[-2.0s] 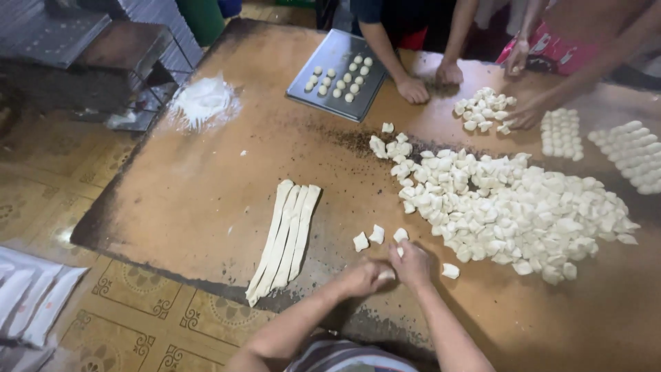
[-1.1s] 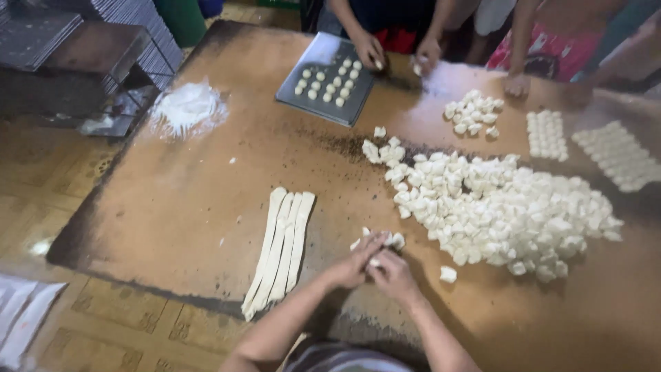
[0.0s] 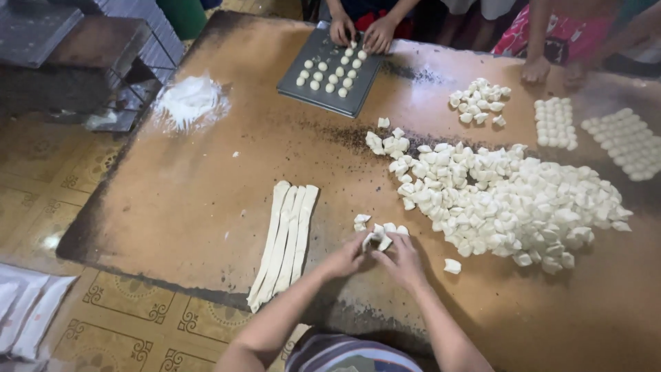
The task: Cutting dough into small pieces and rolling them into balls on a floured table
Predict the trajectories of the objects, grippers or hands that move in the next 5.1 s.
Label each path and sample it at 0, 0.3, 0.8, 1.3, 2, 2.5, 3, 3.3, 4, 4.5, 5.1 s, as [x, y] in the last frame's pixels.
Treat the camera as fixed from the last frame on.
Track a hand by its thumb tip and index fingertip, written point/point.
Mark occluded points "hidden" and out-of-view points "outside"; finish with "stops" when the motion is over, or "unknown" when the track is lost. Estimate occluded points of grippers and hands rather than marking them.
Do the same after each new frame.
long dough strip: [303, 234] [303, 234] [303, 234] [303, 234] [303, 236] [346, 250] [377, 269] [376, 259] [450, 249] [396, 243] [392, 261]
long dough strip: [291, 238] [291, 238] [291, 238] [291, 238] [292, 240] [333, 240] [312, 272] [332, 264] [306, 237] stops
short dough length: [376, 241] [388, 251] [389, 259] hidden hidden hidden hidden hidden hidden hidden hidden
handful of dough pieces: [378, 227] [378, 227] [378, 227] [375, 236] [418, 135] [418, 135] [418, 135] [418, 135] [418, 135] hidden hidden
left hand: [367, 258]/[377, 231] [385, 259]/[389, 258] [390, 266]/[397, 259] [358, 253]/[352, 221] [316, 195]/[309, 178] [318, 262]/[304, 218] [392, 282]/[398, 241] [334, 241]/[344, 236] [348, 289]/[347, 272] [402, 243]/[393, 221] [393, 271]/[386, 274]
right hand: [371, 255]/[384, 235] [382, 250]/[387, 246] [379, 257]/[380, 251] [385, 274]/[407, 230] [309, 185]/[314, 174] [362, 245]/[365, 230] [377, 275]/[379, 260] [415, 262]/[426, 251] [489, 233]/[501, 232] [393, 240]/[393, 216] [395, 247]/[403, 259]

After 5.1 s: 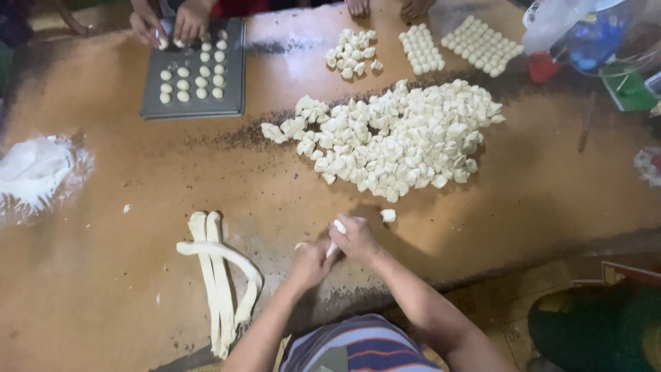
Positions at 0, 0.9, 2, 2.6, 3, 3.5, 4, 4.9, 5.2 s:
long dough strip: [334, 240] [318, 238] [331, 240] [336, 239] [346, 230] [323, 222] [320, 236] [325, 236] [317, 239]
left hand: [336, 249]/[332, 255] [326, 252]/[319, 206] [330, 245]/[332, 225] [338, 241]/[333, 208] [355, 237]/[351, 246] [325, 224]/[326, 204] [323, 248]/[324, 209] [331, 247]/[333, 248] [327, 259]/[317, 227]
right hand: [329, 227]/[340, 234] [306, 255]/[308, 234] [328, 242]/[330, 214] [332, 237]/[336, 205] [340, 214]/[347, 218] [311, 227]/[314, 220] [311, 250]/[309, 240] [315, 226]/[323, 228] [314, 254]/[317, 239]

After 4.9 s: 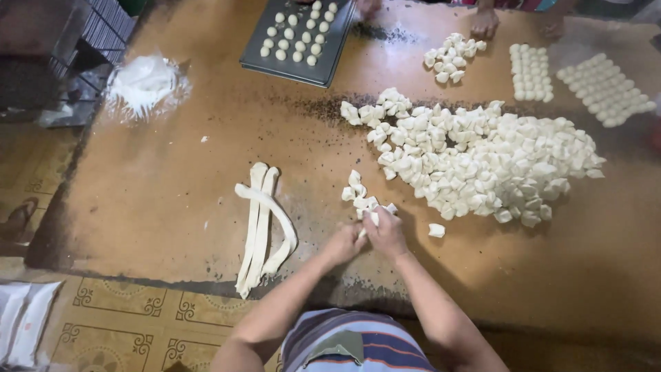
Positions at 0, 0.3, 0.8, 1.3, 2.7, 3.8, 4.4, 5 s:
long dough strip: [367, 227] [359, 227] [362, 227] [384, 245] hidden hidden hidden hidden
long dough strip: [283, 217] [283, 217] [283, 217] [283, 217] [278, 216] [337, 240] [337, 251] [353, 231]
left hand: [369, 240]/[371, 242] [364, 249]/[365, 216] [371, 238]/[372, 229] [384, 255]/[390, 254] [249, 188]/[249, 186] [362, 253]/[356, 223] [378, 238]/[382, 225] [367, 224]/[377, 218]
right hand: [361, 215]/[367, 219] [351, 240]/[359, 227] [371, 230]/[379, 203] [377, 222]/[389, 224] [282, 280]/[279, 258] [382, 233]/[393, 231] [370, 212]/[375, 229] [361, 227]/[371, 210]

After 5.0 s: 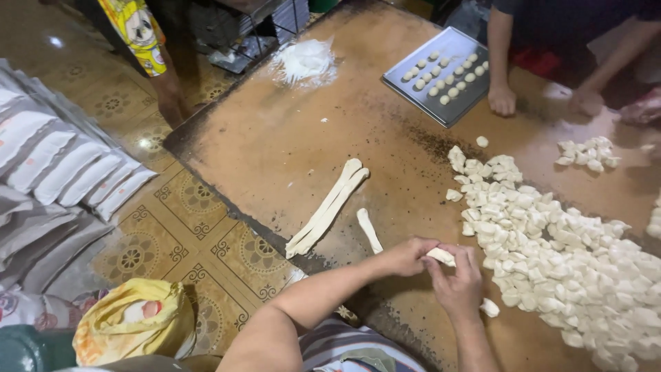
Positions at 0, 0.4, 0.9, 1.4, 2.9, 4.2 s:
long dough strip: [418, 258] [399, 265] [414, 277] [398, 272] [398, 248] [416, 278]
left hand: [431, 262]/[443, 262] [407, 269]/[436, 247] [428, 288]/[435, 285] [419, 277]/[402, 280] [399, 260]/[431, 231] [420, 287]/[424, 289]
right hand: [425, 260]/[442, 250] [420, 268]/[436, 253] [430, 267]/[446, 266] [429, 255]/[438, 269] [403, 257]/[406, 248] [417, 262]/[433, 266]

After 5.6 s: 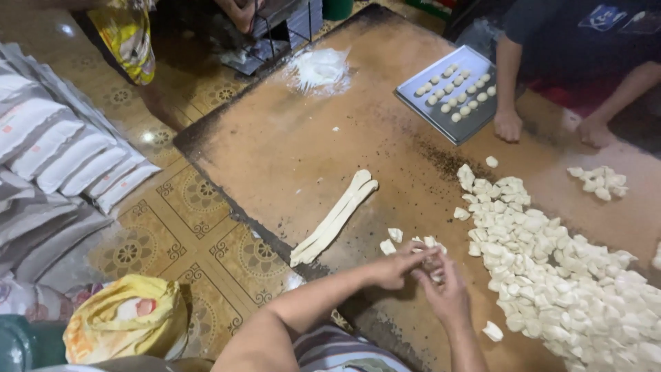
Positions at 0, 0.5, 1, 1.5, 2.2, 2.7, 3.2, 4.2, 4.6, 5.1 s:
long dough strip: [432, 269] [423, 272] [418, 275] [426, 266] [426, 262] [441, 280] hidden hidden hidden hidden
long dough strip: [339, 222] [339, 222] [339, 222] [339, 222] [339, 222] [339, 222] [339, 222] [351, 211] [471, 294] [431, 300]
long dough strip: [332, 216] [332, 216] [332, 216] [332, 216] [332, 216] [332, 216] [332, 216] [332, 216] [346, 218] [358, 208]
handful of dough pieces: [411, 244] [411, 244] [411, 244] [411, 244] [411, 244] [411, 244] [425, 248] hidden hidden hidden
left hand: [403, 279]/[443, 248] [423, 279]/[431, 280] [415, 280]/[452, 257] [410, 276]/[431, 253] [406, 277]/[436, 242] [428, 285]/[420, 293] [394, 263]/[395, 236] [346, 247]/[343, 220] [346, 277]/[357, 261] [378, 233]/[398, 236]
right hand: [417, 273]/[431, 254] [412, 275]/[425, 268] [410, 275]/[410, 271] [421, 280]/[436, 262] [417, 276]/[429, 255] [437, 269]/[436, 279] [405, 301]/[442, 273] [364, 213]/[369, 213] [545, 315]/[548, 308] [494, 322]/[503, 317]

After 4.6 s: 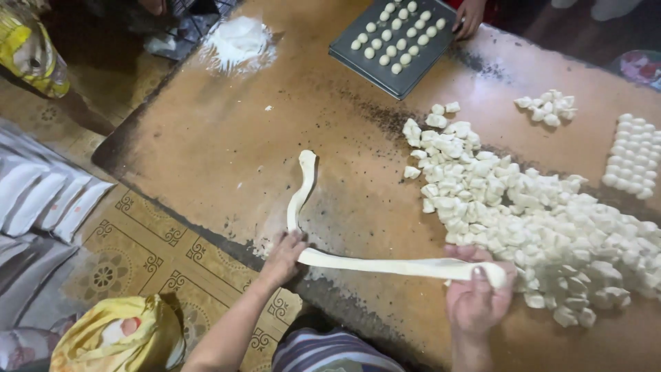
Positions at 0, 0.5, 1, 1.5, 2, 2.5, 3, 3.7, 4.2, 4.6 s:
long dough strip: [403, 267] [373, 276] [329, 272] [345, 278] [354, 277] [342, 257] [340, 254] [337, 255] [339, 248] [329, 243]
left hand: [305, 262]/[313, 244] [321, 214]/[343, 213] [384, 297]/[400, 257] [400, 256]/[401, 248] [371, 262]/[394, 227] [397, 277]/[406, 272] [384, 269]/[370, 284] [379, 278]/[380, 285] [388, 262]/[383, 266] [381, 246]/[393, 228]
right hand: [480, 270]/[481, 263] [437, 285]/[444, 279] [394, 260]/[392, 277] [395, 259]/[399, 244] [379, 253]/[387, 243] [409, 258]/[414, 240] [394, 243]/[405, 259] [381, 247]/[397, 260] [391, 242]/[395, 254] [378, 254]/[379, 244]

